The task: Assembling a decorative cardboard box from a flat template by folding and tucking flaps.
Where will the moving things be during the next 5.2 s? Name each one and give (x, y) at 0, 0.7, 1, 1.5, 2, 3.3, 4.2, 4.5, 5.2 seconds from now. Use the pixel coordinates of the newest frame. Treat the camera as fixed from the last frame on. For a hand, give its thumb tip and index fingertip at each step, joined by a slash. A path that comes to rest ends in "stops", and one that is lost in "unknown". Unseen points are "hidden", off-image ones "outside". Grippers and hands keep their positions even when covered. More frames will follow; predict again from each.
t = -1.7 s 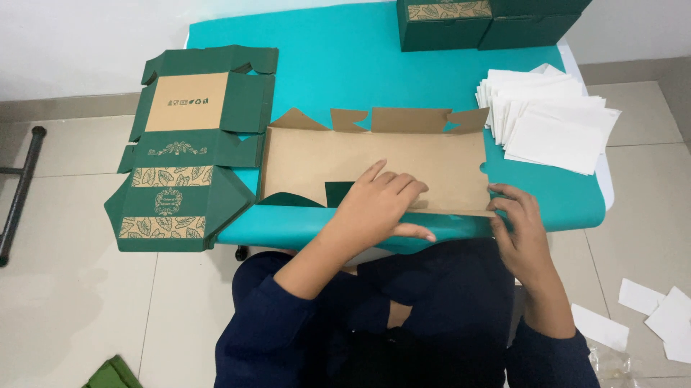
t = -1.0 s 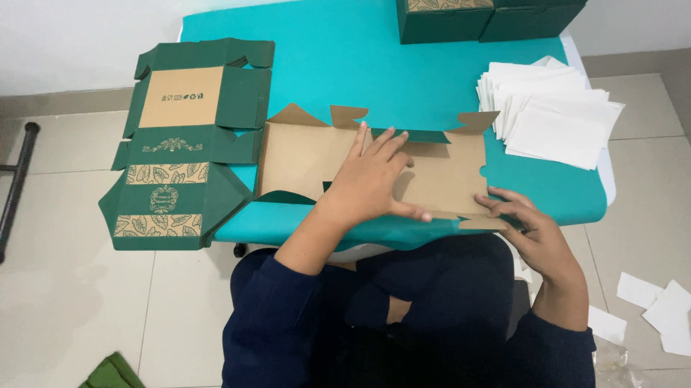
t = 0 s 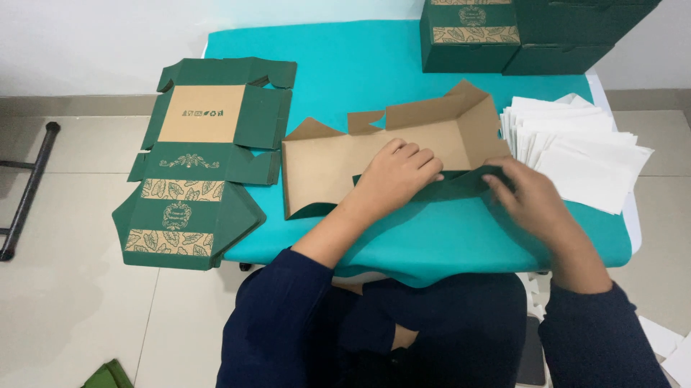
green and brown cardboard box: (391, 149) (382, 112) (382, 112) (386, 111) (386, 113) (393, 106) (397, 106) (394, 99) (400, 107)
left hand: (440, 173)/(433, 164) (419, 136)/(428, 121) (420, 142)/(430, 132) (418, 141)/(425, 131) (423, 144)/(430, 132) (402, 128)/(398, 126) (418, 136)/(419, 131) (433, 138)/(428, 139) (459, 184)/(446, 153)
right hand: (490, 185)/(486, 170) (457, 136)/(452, 128) (459, 147)/(451, 141) (471, 136)/(462, 133) (460, 142)/(453, 143) (440, 145)/(453, 152) (439, 147)/(458, 154) (439, 154)/(452, 154) (484, 92)/(475, 81)

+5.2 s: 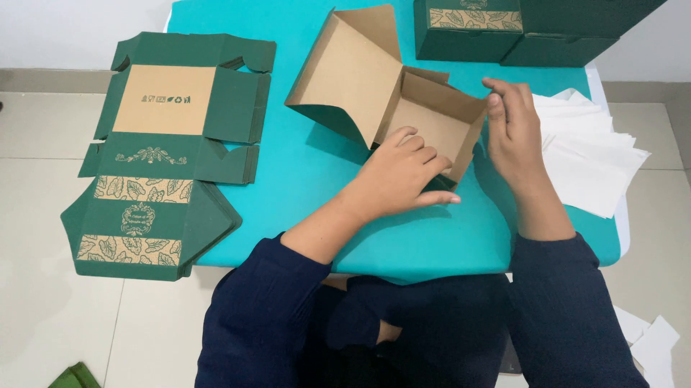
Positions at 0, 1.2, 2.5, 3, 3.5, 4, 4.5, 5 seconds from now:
green and brown cardboard box: (395, 106) (428, 95) (450, 93) (443, 90) (440, 91) (439, 89) (441, 90) (426, 90)
left hand: (459, 201)/(445, 162) (393, 132)/(385, 111) (387, 132)/(384, 131) (385, 133)/(384, 124) (378, 128)/(375, 121) (372, 126)/(368, 120) (386, 143)/(384, 137) (330, 61)/(332, 44)
right hand: (495, 95)/(484, 79) (417, 147)/(421, 140) (419, 133)/(419, 123) (407, 131)/(411, 125) (396, 146)/(409, 124) (399, 148)/(411, 129) (408, 143)/(406, 130) (413, 148)/(411, 145)

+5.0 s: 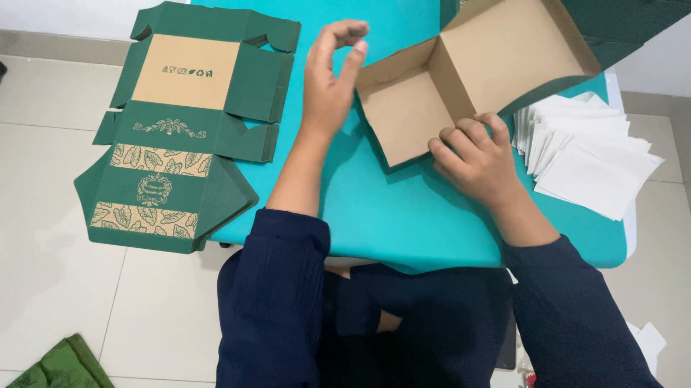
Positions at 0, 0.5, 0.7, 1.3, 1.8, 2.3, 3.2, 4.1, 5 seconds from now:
green and brown cardboard box: (453, 84) (423, 113) (425, 110) (425, 110) (426, 111) (424, 109) (421, 109) (415, 101) (430, 106)
white paper sheet: (593, 181) (593, 181) (593, 181) (594, 183) (601, 179) (590, 185) (637, 196) (408, 122) (408, 122)
left hand: (361, 47)/(365, 29) (384, 86)/(382, 83) (381, 86)/(387, 90) (383, 82)/(388, 92) (382, 82)/(388, 91) (381, 82)/(388, 84) (385, 95)/(382, 82) (374, 72)/(367, 50) (367, 79)/(370, 43)
right hand: (434, 143)/(434, 140) (467, 129)/(465, 128) (516, 122)/(522, 113) (539, 188)/(567, 192) (585, 186)/(586, 196) (605, 202)/(644, 199) (671, 198)/(672, 192) (488, 43)/(512, 16) (483, 84)/(482, 58)

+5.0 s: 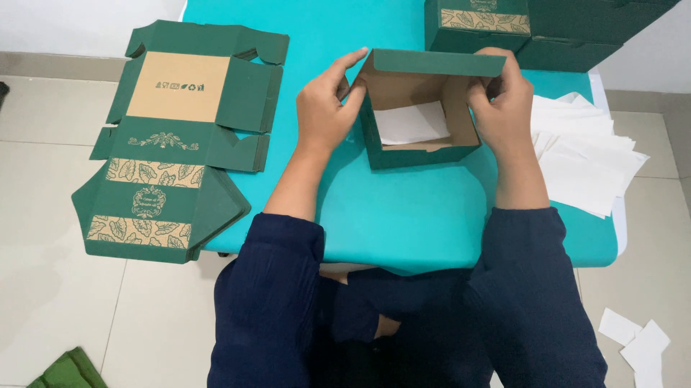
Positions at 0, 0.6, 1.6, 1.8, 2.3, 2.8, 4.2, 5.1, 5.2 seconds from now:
green and brown cardboard box: (423, 108) (407, 104) (406, 109) stops
left hand: (362, 84)/(363, 49) (353, 82)/(355, 46) (346, 92)/(360, 52) (352, 93)/(362, 57) (359, 95)/(363, 60) (360, 100)/(365, 63) stops
right hand: (473, 85)/(472, 61) (464, 86)/(457, 66) (460, 95)/(457, 66) (462, 95)/(458, 68) (461, 90)/(457, 69) (455, 88)/(457, 73) (446, 95)/(458, 81) (443, 126)/(458, 87) (447, 131)/(461, 86)

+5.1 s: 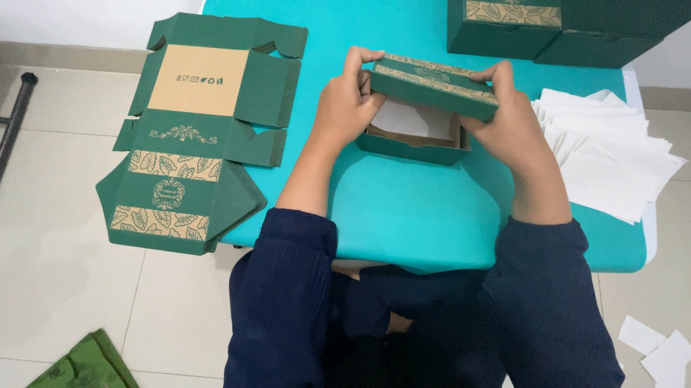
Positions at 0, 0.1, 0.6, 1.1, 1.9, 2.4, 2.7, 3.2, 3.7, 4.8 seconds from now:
green and brown cardboard box: (426, 106) (428, 103) (438, 102) (442, 102) (440, 104) (440, 103) (436, 99) (410, 64) (413, 49) outside
left hand: (378, 97)/(379, 56) (377, 98)/(381, 57) (386, 125)/(394, 76) (388, 135)/(386, 61) (393, 133)/(392, 68) (399, 147)/(381, 56) (406, 160)/(389, 55) (402, 107)/(353, 23) (405, 110)/(353, 23) (386, 93)/(359, 50)
right hand: (463, 120)/(479, 79) (467, 125)/(483, 79) (483, 139)/(487, 76) (499, 112)/(508, 87) (483, 124)/(499, 87) (479, 128)/(495, 85) (476, 122)/(488, 79) (444, 107)/(452, 70) (456, 87)/(470, 64) (510, 20)/outside

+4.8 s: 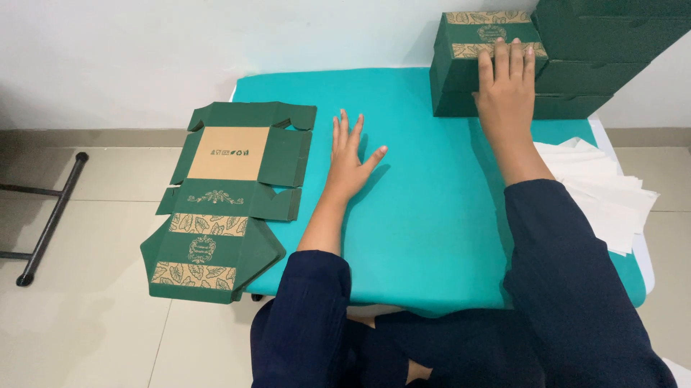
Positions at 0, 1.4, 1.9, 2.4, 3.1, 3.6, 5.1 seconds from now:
flat green and brown box template: (222, 197) (222, 197) (222, 189) (218, 188) (378, 122) (430, 217) (434, 196)
left hand: (385, 149)/(361, 117) (223, 304)/(213, 253) (207, 298)/(210, 261) (184, 275)/(190, 256) (245, 280)/(217, 257) (380, 319)/(393, 304) (422, 307)/(412, 266)
right hand: (480, 89)/(485, 49) (287, 262)/(261, 230) (296, 250)/(275, 216) (263, 230)/(232, 219) (476, 0)/outside (470, 164)/(480, 119) (414, 303)/(418, 251)

